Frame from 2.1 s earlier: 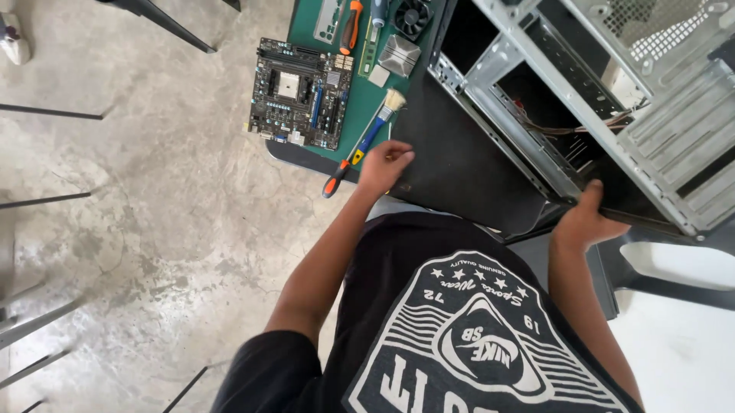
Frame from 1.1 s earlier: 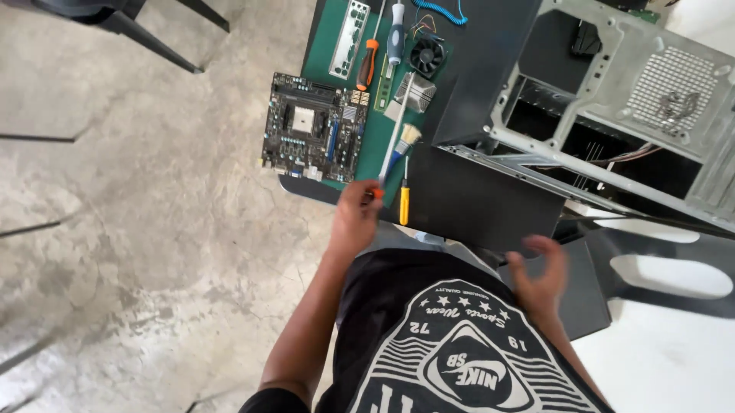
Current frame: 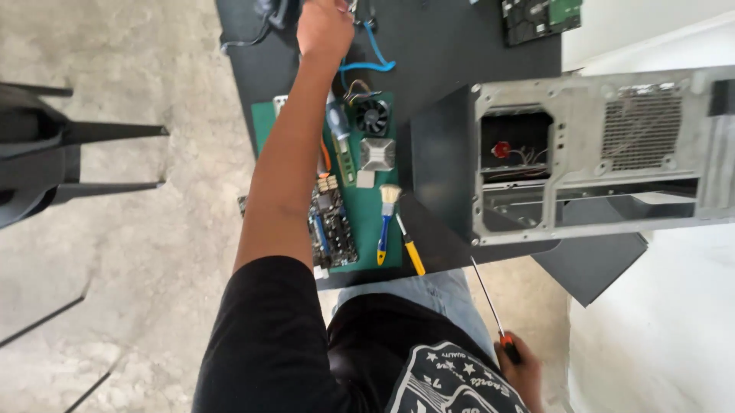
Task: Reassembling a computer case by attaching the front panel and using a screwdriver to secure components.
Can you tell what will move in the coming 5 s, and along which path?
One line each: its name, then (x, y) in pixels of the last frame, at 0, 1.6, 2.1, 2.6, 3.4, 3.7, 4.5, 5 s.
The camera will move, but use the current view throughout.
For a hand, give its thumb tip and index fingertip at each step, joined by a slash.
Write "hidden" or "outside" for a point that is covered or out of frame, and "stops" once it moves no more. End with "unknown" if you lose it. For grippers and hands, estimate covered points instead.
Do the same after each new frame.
long orange and black screwdriver: (495, 317) (504, 295) (491, 303) (481, 288) (427, 253) (413, 248) (409, 252) (420, 255)
left hand: (347, 18)/(344, 15) (360, 15)/(363, 16) (366, 2)/(365, 2) (338, 5)/(339, 7) (336, 184)/(345, 171) (331, 190)/(341, 182) (331, 193)/(333, 174) (342, 195)/(341, 190)
right hand: (498, 345)/(502, 335) (498, 328)/(504, 319) (496, 325)/(501, 314) (489, 303)/(489, 290) (440, 281)/(442, 262) (434, 277)/(430, 259) (431, 281)/(429, 262) (438, 285)/(436, 265)

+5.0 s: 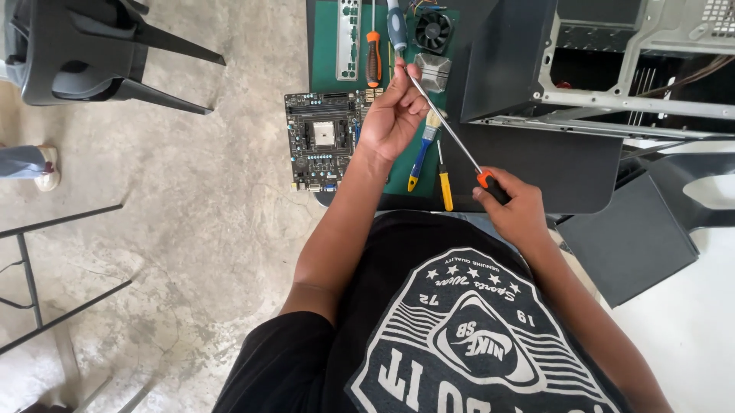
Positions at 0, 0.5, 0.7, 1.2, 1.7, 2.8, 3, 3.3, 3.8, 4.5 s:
long orange and black screwdriver: (466, 153) (476, 159) (477, 164) (478, 169) (488, 171) (524, 189) (532, 190) (550, 181) (549, 163) (540, 152)
tiny metal screw: (403, 65) (415, 79) (419, 86) (422, 91) (429, 101) (445, 138) (458, 147) (480, 133) (489, 131) (491, 133)
left hand: (400, 72)/(401, 64) (413, 79)/(417, 67) (416, 83)/(417, 74) (419, 88)/(419, 80) (428, 100)/(428, 92) (443, 134)/(445, 131) (456, 145)/(459, 143) (478, 137)/(483, 133) (485, 133)/(493, 129) (487, 132)/(487, 133)
right hand: (478, 191)/(479, 172) (491, 193)/(494, 172) (490, 198)/(492, 177) (492, 202)/(494, 181) (505, 208)/(512, 185) (548, 224)/(551, 191) (558, 223)/(560, 202) (571, 219)/(577, 197) (569, 194)/(571, 182) (567, 184)/(559, 163)

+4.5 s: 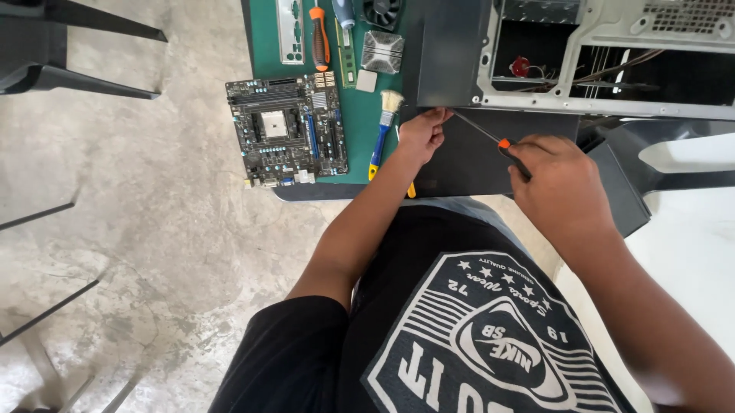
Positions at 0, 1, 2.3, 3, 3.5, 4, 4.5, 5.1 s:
right hand: (518, 169)/(511, 148) (515, 151)/(508, 133) (519, 153)/(513, 132) (516, 154)/(507, 134) (516, 155)/(507, 135) (515, 158)/(509, 138) (513, 156)/(508, 138) (522, 161)/(517, 141)

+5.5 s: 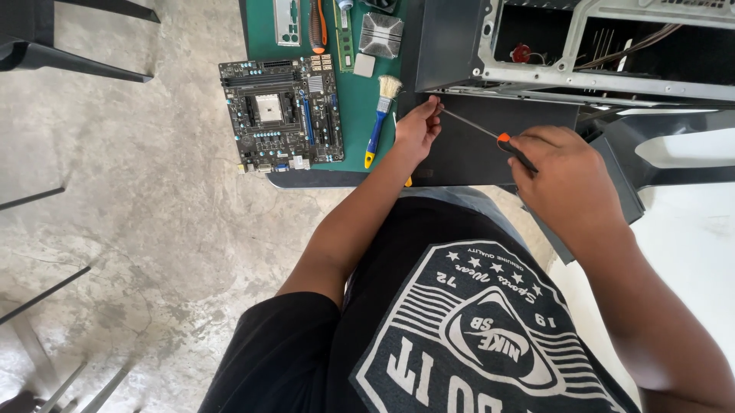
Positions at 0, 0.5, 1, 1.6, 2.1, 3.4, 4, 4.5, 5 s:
long orange and black screwdriver: (490, 133) (486, 149) (490, 149) (495, 137) (497, 132) (473, 103) (475, 105) (486, 89) (464, 85)
tiny metal screw: (440, 108) (431, 94) (433, 99) (447, 98) (448, 95) hidden hidden hidden hidden
left hand: (436, 98)/(440, 101) (428, 94)/(437, 94) (433, 98)/(441, 97) (444, 99)/(453, 94) (447, 96)/(453, 95) (430, 109)/(431, 104) (451, 101)/(465, 91) (452, 95)/(467, 86) (450, 91)/(452, 106)
right hand: (516, 160)/(511, 139) (504, 181)/(518, 163) (506, 184)/(515, 167) (511, 168)/(519, 151) (513, 164)/(521, 145) (478, 119)/(496, 98) (461, 123)/(484, 92) (448, 105)/(521, 113) (447, 102)/(494, 74)

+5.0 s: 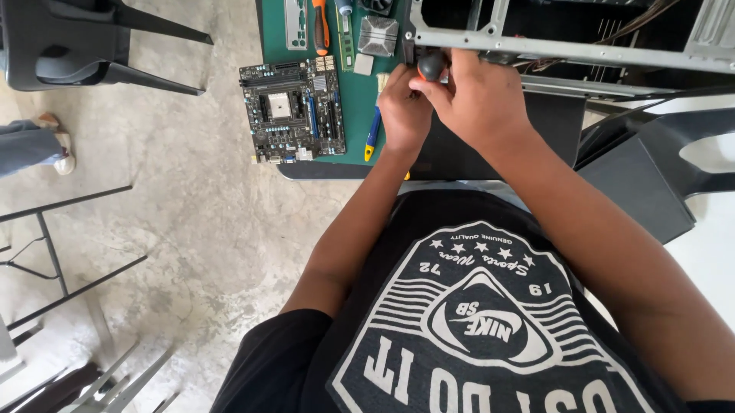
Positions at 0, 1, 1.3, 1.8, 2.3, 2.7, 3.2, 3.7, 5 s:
long orange and black screwdriver: (430, 69) (431, 49) (429, 50) (441, 38) (437, 39) (451, 28) (453, 27) (441, 37) (520, 151)
left hand: (424, 78)/(426, 92) (422, 62)/(431, 63) (417, 61)/(420, 74) (432, 53)/(435, 44) (416, 56)/(423, 63) (422, 46)/(419, 63) (435, 43)/(432, 44) (433, 46)/(443, 37) (418, 83)/(426, 81)
right hand: (416, 86)/(457, 57) (431, 67)/(439, 38) (416, 62)/(459, 54) (431, 49)/(459, 30) (426, 54)/(446, 28) (424, 37)/(472, 43) (430, 35)/(469, 38) (430, 51)/(434, 27) (550, 182)/(563, 174)

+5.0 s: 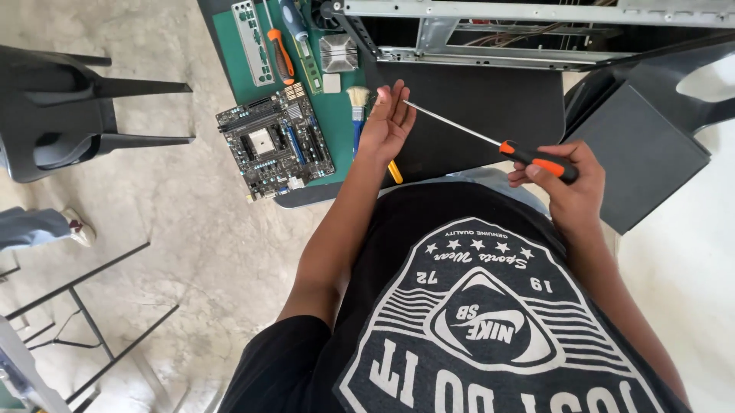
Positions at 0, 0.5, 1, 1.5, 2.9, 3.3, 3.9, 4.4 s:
long orange and black screwdriver: (494, 142) (505, 144) (508, 143) (527, 147) (534, 143) (535, 132) (533, 139) (538, 138)
left hand: (384, 92)/(392, 88) (407, 89)/(411, 87) (418, 81)/(425, 79) (448, 69)/(455, 68) (482, 75)/(490, 73) (485, 71)/(495, 68) (477, 69)/(486, 74) (480, 67)/(487, 72)
right hand: (531, 167)/(541, 156) (530, 178)/(548, 161) (531, 182)/(549, 165) (551, 190)/(567, 175) (545, 187)/(560, 164) (544, 175)/(558, 151) (550, 185)/(561, 159) (554, 182)/(566, 160)

